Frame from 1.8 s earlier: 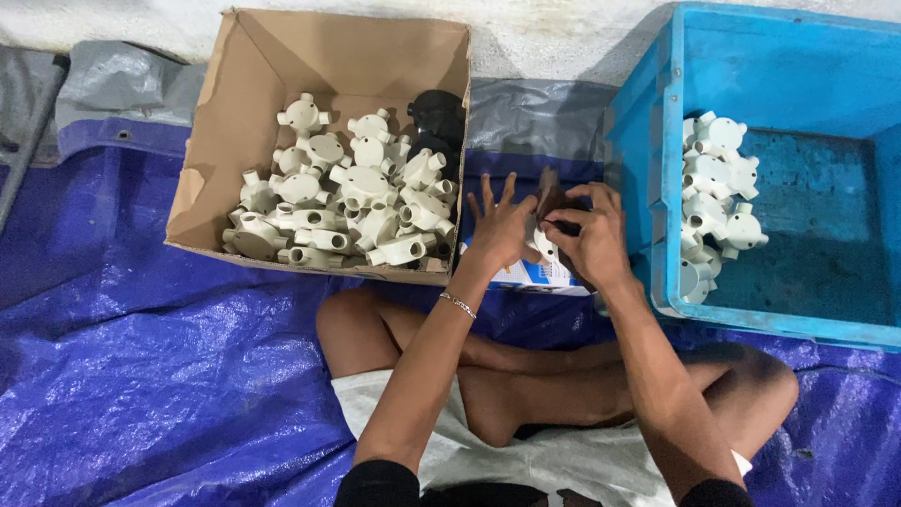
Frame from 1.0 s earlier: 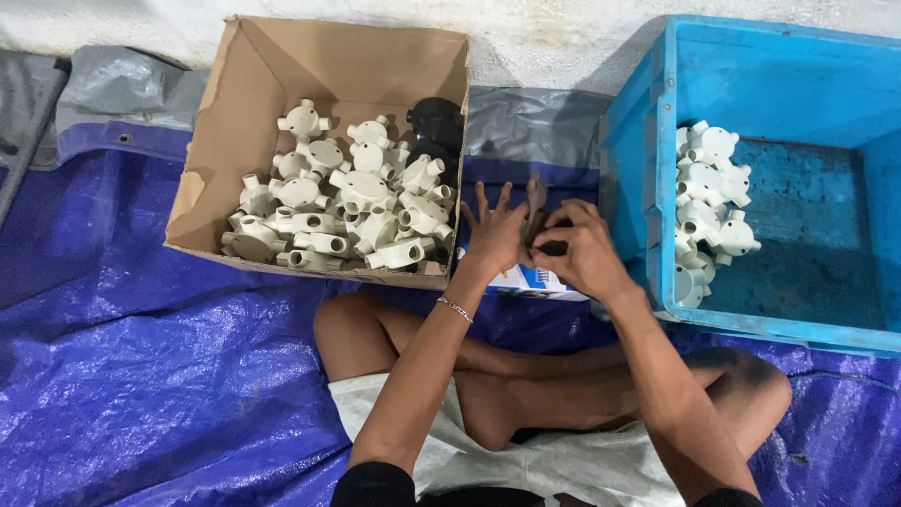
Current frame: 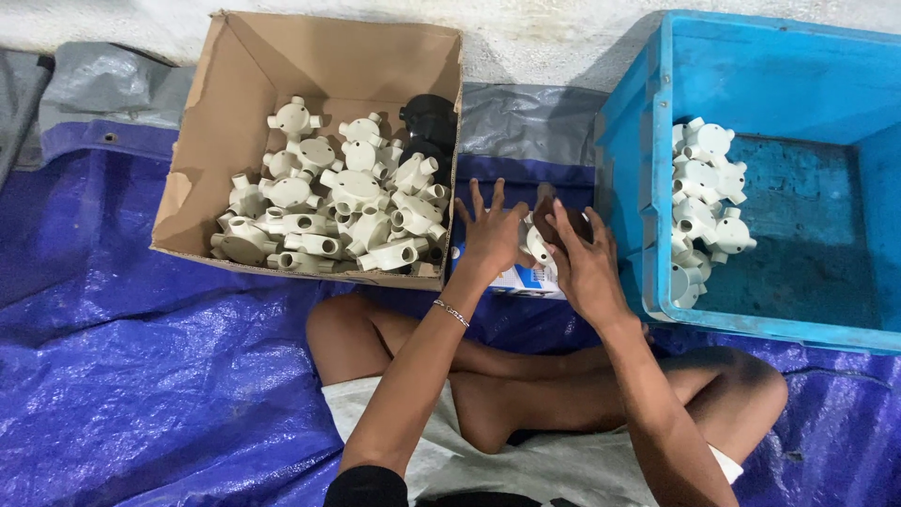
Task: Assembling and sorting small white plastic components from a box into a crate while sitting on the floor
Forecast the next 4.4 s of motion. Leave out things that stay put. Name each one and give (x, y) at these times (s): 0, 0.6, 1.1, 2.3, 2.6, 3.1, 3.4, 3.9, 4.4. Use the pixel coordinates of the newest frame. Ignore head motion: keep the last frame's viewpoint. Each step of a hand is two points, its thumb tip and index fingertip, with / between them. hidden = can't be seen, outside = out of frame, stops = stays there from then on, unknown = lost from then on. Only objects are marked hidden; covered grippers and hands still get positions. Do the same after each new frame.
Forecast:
left hand: (532, 269)/(527, 214) (530, 264)/(526, 210) (535, 271)/(525, 212) (513, 239)/(532, 208) (536, 272)/(528, 214) stops
right hand: (552, 247)/(553, 204) (552, 266)/(561, 218) (561, 242)/(579, 199) (559, 234)/(578, 191) (568, 247)/(582, 206) (556, 243)/(554, 231) (545, 264)/(543, 256) (549, 253)/(554, 243) (539, 241)/(541, 234)

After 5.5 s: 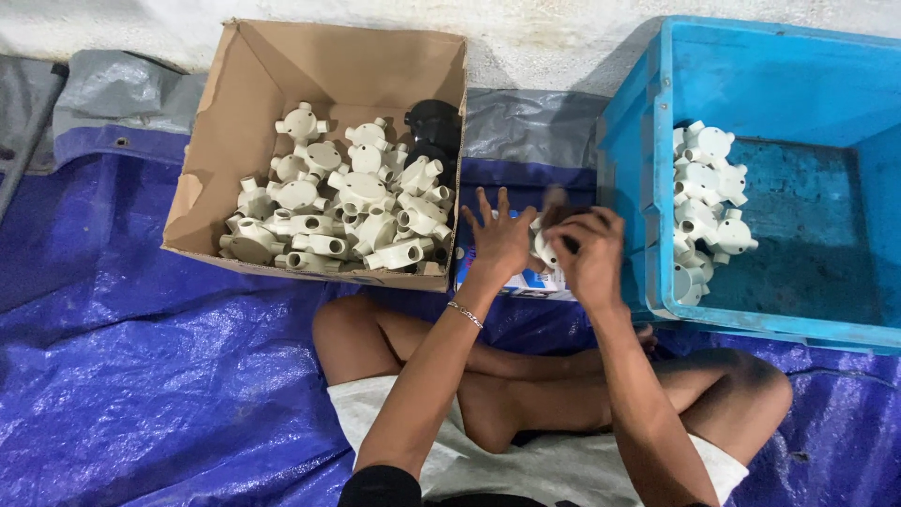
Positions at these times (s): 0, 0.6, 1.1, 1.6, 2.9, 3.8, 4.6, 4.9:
left hand: (539, 272)/(533, 216) (544, 267)/(536, 219) (539, 259)/(529, 227) (524, 254)/(526, 233) (532, 280)/(522, 230) (538, 279)/(532, 227) (532, 278)/(531, 227) (539, 280)/(535, 226)
right hand: (550, 240)/(548, 235) (558, 254)/(563, 243) (547, 244)/(548, 240) (541, 258)/(546, 248) (533, 249)/(533, 237) (539, 239)/(543, 233) (540, 248)/(546, 244) (561, 234)/(567, 234)

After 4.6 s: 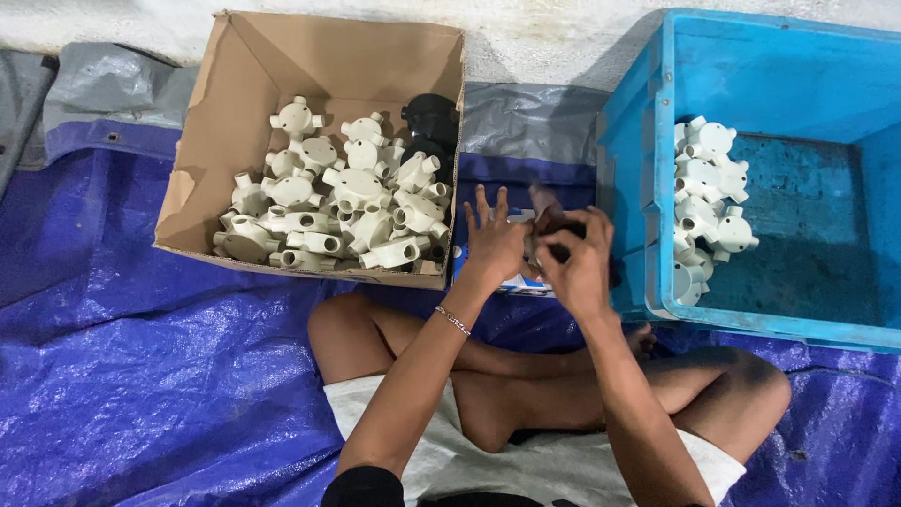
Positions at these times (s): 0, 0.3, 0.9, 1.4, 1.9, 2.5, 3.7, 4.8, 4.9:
brown sandpaper piece: (548, 214) (569, 210) (544, 230) (577, 211) (550, 209) (570, 228) (552, 234) (565, 218) (555, 233)
right hand: (540, 247)/(546, 244) (562, 234)/(568, 234) (544, 263)/(552, 256) (567, 235)/(577, 235) (544, 240)/(548, 237) (570, 259)/(563, 237) (556, 267)/(552, 249) (549, 248)/(551, 228) (534, 266)/(536, 247)

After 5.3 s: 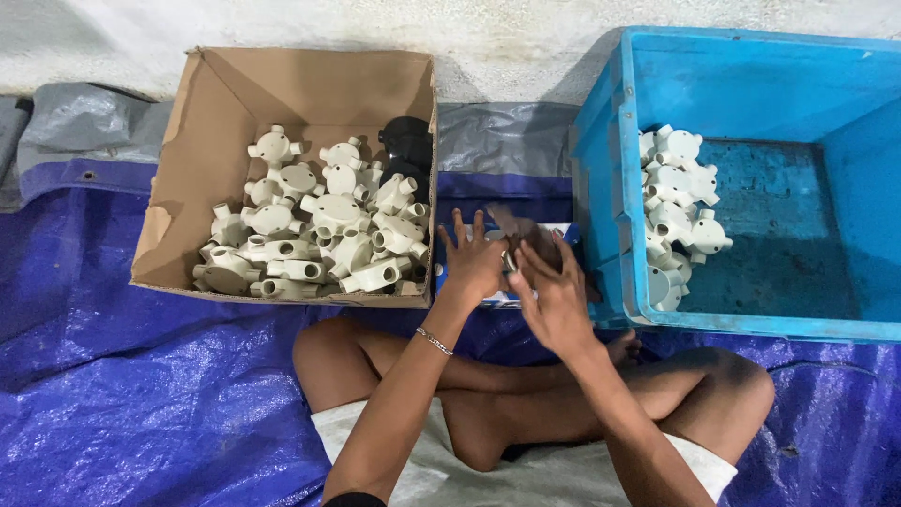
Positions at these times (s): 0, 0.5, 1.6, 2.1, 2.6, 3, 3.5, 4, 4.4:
brown sandpaper piece: (528, 239) (524, 244) (531, 243) (530, 242) (522, 241) (526, 245) (546, 232) (529, 239) (527, 237)
left hand: (507, 282)/(507, 249) (520, 293)/(504, 250) (518, 288)/(507, 247) (522, 291)/(511, 241) (517, 283)/(505, 247) (518, 287)/(505, 249) (528, 292)/(514, 236) (524, 285)/(510, 242) (519, 282)/(509, 246)
right hand: (514, 273)/(515, 253) (530, 270)/(526, 257) (521, 278)/(522, 255) (527, 272)/(528, 250) (508, 282)/(511, 256) (525, 283)/(521, 262) (535, 259)/(538, 235) (522, 269)/(524, 250) (519, 274)/(519, 250)

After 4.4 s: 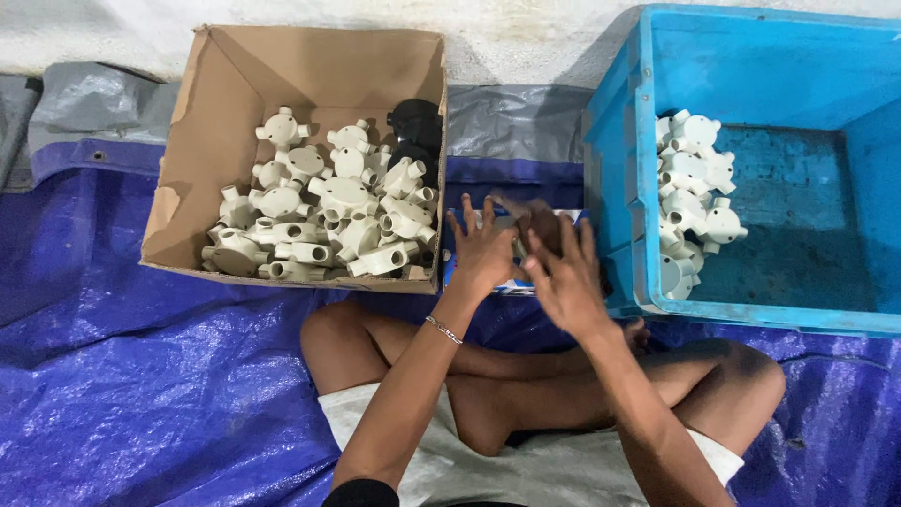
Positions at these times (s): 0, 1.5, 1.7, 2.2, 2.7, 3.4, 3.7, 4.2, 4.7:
left hand: (527, 270)/(518, 234) (526, 277)/(527, 220) (526, 274)/(527, 213) (523, 261)/(526, 218) (518, 264)/(520, 223) (533, 274)/(525, 221) (522, 258)/(529, 224) (520, 255)/(527, 224) (520, 266)/(520, 231)
right hand: (527, 261)/(528, 237) (537, 252)/(522, 244) (541, 248)/(529, 235) (537, 256)/(537, 238) (528, 271)/(528, 248) (544, 239)/(548, 217) (549, 251)/(544, 231) (544, 242)/(542, 222) (529, 268)/(525, 247)

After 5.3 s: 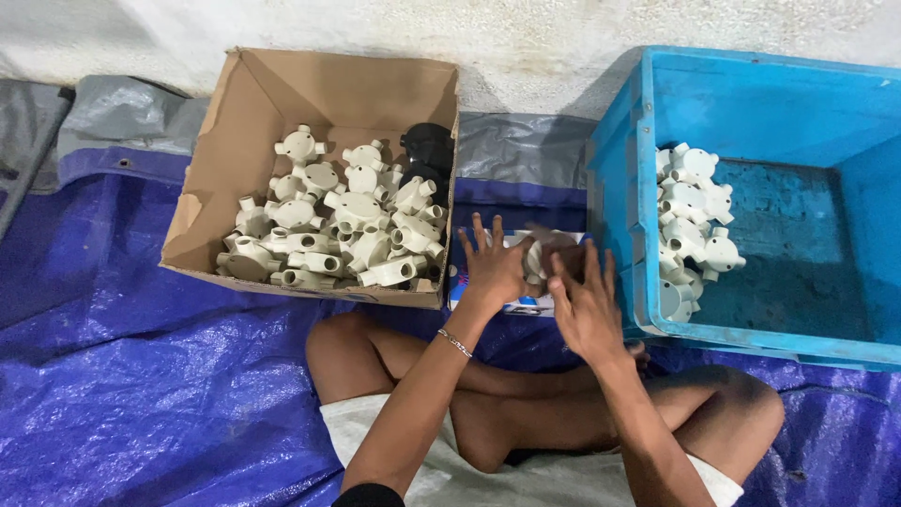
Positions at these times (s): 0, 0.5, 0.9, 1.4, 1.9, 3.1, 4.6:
right hand: (553, 282)/(553, 260) (559, 280)/(550, 260) (538, 282)/(537, 260) (537, 282)/(531, 263) (543, 273)/(533, 254) (565, 275)/(556, 255) (553, 273)/(564, 243)

